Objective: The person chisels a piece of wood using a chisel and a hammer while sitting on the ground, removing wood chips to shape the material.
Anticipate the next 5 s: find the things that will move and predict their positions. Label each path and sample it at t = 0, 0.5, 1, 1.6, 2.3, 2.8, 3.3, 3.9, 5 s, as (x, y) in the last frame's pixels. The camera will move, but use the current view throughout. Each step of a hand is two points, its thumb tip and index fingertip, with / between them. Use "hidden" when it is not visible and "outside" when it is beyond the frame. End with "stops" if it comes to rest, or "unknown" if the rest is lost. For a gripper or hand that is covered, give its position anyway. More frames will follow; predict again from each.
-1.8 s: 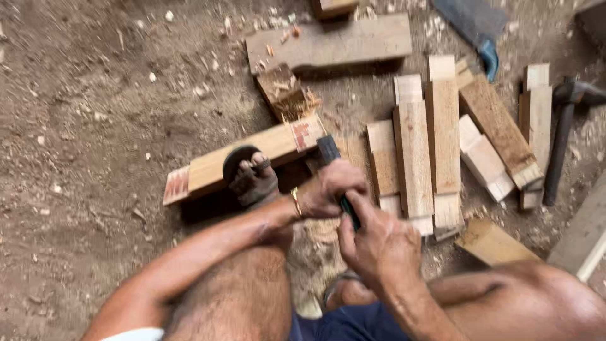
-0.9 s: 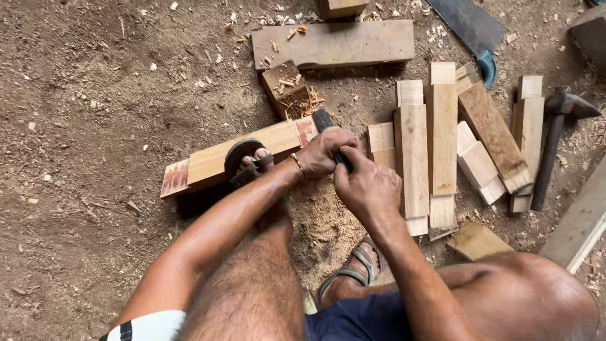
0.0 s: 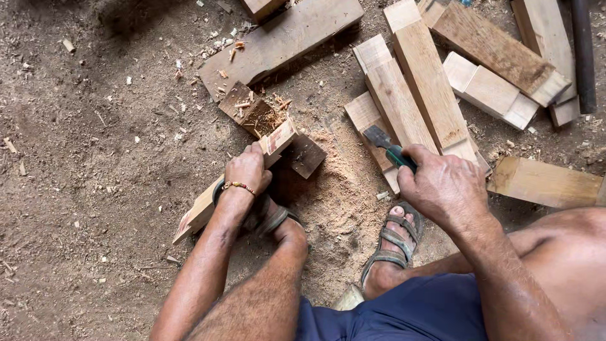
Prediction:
green-handled chisel: (397, 154) (394, 151) (388, 154) (387, 155) (393, 159) (374, 160) (309, 195) (293, 188) (297, 186)
light wooden board with red-marked tenon ends: (237, 180) (237, 178) (228, 177) (226, 179) (223, 180) (221, 184) (174, 200) stops
left hand: (264, 173)/(253, 150) (266, 171)/(253, 146) (267, 168)/(256, 144) (263, 162)/(260, 148) (269, 153)/(268, 143) (265, 152)/(256, 132) (324, 204)/(325, 188) (324, 200)/(318, 192) (312, 205)/(308, 187)
right hand: (405, 169)/(407, 155) (404, 164)/(406, 150) (398, 167)/(403, 150) (401, 169)/(404, 152) (405, 170)/(412, 153) (399, 199)/(405, 169) (318, 241)/(316, 197) (297, 216)/(300, 189) (292, 214)/(291, 189)

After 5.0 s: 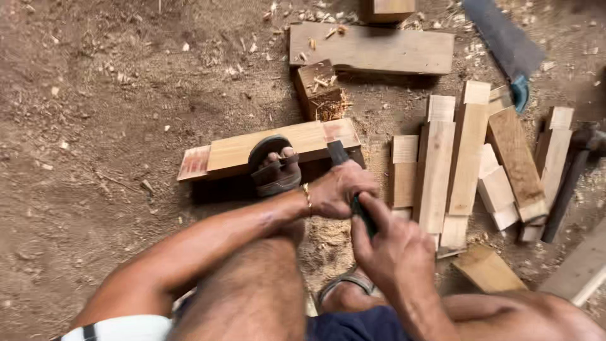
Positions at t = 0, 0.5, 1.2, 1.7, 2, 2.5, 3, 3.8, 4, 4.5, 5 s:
green-handled chisel: (352, 190) (350, 183) (346, 181) (337, 156) (348, 180) (349, 169) (338, 171) (361, 195) (361, 191) (358, 179) (357, 183)
left hand: (352, 213)/(356, 196) (364, 189)/(358, 184) (368, 196)/(357, 191) (360, 198)/(358, 189) (364, 187)/(359, 178) (360, 182)/(353, 175) (360, 183)/(360, 171) (370, 213)/(378, 203) (378, 211)/(376, 200) (381, 198)/(376, 192) (379, 201)/(372, 193)
right hand: (346, 214)/(351, 191) (352, 207)/(358, 186) (353, 209)/(355, 191) (349, 181)/(353, 163) (353, 189)/(357, 170) (355, 197)/(358, 181) (346, 179)/(350, 159) (365, 221)/(373, 203) (361, 207)/(368, 189) (363, 200)/(367, 186) (361, 208)/(366, 193)

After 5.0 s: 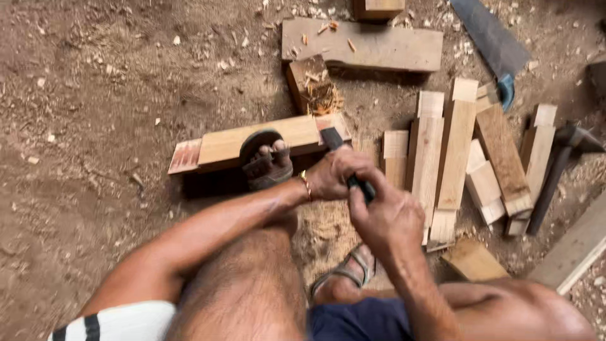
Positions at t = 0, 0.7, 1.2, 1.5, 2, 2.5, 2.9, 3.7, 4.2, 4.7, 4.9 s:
green-handled chisel: (350, 170) (340, 162) (345, 187) (348, 187) (346, 147) (416, 200) (415, 201) (422, 195) (423, 196) (384, 183) (369, 181)
light wooden board with red-marked tenon ends: (259, 144) (259, 144) (259, 144) (259, 144) (259, 144) (265, 136) (259, 133) (265, 127) (266, 127) (267, 134) (254, 132)
left hand: (371, 189)/(365, 181) (362, 191)/(360, 180) (356, 212)/(360, 201) (358, 206)/(361, 192) (346, 158)/(357, 146) (233, 155)/(252, 127) (236, 151)/(253, 121) (257, 141)/(266, 116) (255, 142)/(266, 116) (252, 156)/(265, 113) (323, 164)/(352, 139)
right hand: (354, 194)/(359, 179) (345, 169)/(351, 153) (351, 218)/(360, 198) (349, 203)/(356, 188) (357, 168)/(360, 157) (420, 218)/(429, 208) (421, 219)/(430, 208) (429, 214)/(440, 208) (426, 216)/(440, 205) (395, 222)/(404, 197) (376, 213)/(386, 187)

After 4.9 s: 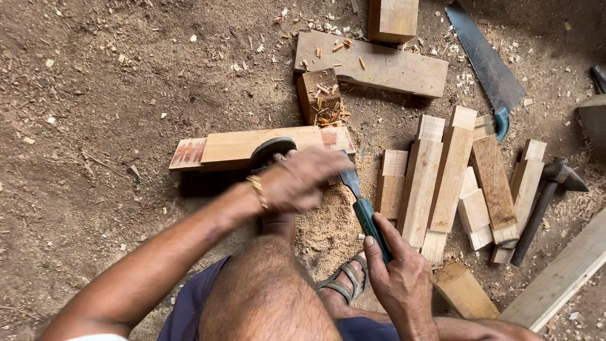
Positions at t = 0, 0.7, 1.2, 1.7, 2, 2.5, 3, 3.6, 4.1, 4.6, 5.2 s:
green-handled chisel: (363, 206) (366, 205) (360, 197) (354, 196) (349, 185) (350, 181) (353, 180) (357, 182) (353, 184) (354, 186) (341, 186)
left hand: (318, 184)/(350, 163) (374, 232)/(372, 213) (366, 218)/(368, 205) (361, 220)/(358, 203) (359, 204)/(358, 189) (366, 202)/(357, 190) (355, 198)/(362, 185) (370, 199)/(369, 191) (360, 202)/(364, 191) (362, 202)/(363, 191) (356, 198)/(358, 196)
right hand: (367, 239)/(378, 213) (375, 235)/(381, 210) (365, 226)/(372, 207) (361, 223)/(367, 203) (360, 217)/(365, 197) (353, 202)/(359, 182) (360, 198)/(366, 180) (364, 204)/(370, 185) (356, 196)/(362, 178) (359, 210)/(364, 192) (347, 213)/(353, 193)

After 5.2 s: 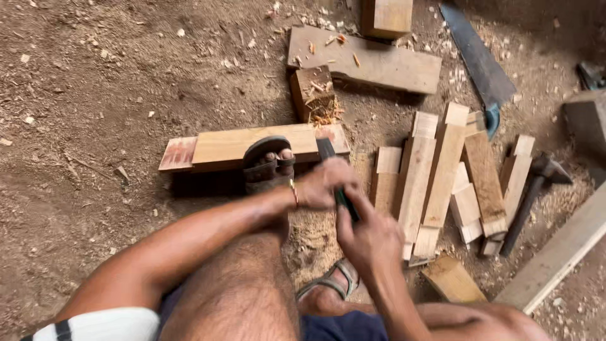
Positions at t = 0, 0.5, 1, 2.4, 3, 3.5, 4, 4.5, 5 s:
green-handled chisel: (338, 185) (358, 151) (369, 217) (365, 220) (361, 219) (362, 220) (359, 220) stops
left hand: (353, 196)/(355, 194) (357, 160)/(376, 149) (263, 144)/(247, 143) (231, 176)/(252, 139) (232, 183)/(249, 137) (217, 173)/(252, 135) stops
right hand: (344, 212)/(350, 192) (366, 179)/(372, 167) (379, 250)/(387, 235) (366, 249)/(378, 230) (365, 251)/(372, 231) (363, 250)/(372, 229) (361, 250)/(370, 230) stops

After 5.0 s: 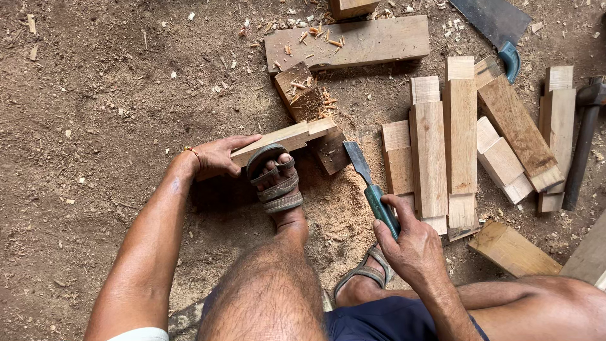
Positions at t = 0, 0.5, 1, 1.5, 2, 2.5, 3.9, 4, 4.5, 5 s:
green-handled chisel: (371, 191) (371, 193) (370, 190) (377, 180) (369, 182) (371, 180) (358, 181) (356, 182) stops
light wooden board with red-marked tenon ends: (262, 150) (263, 151) (264, 150) (261, 153) (249, 143) stops
left hand: (235, 175)/(263, 136) (233, 176)/(261, 138) (236, 180)/(263, 135) (252, 175)/(266, 137) (343, 189)/(365, 168) (382, 193)/(369, 183) (374, 204)/(373, 189) (370, 203)/(371, 190) stops
right hand: (377, 222)/(386, 199) (376, 224)/(385, 199) (376, 224)/(385, 198) (390, 225)/(400, 193) (394, 221)/(390, 187) (387, 213)/(389, 187) (368, 208)/(370, 185) (368, 210)/(370, 186) (365, 211)/(367, 189) (362, 212)/(364, 189)

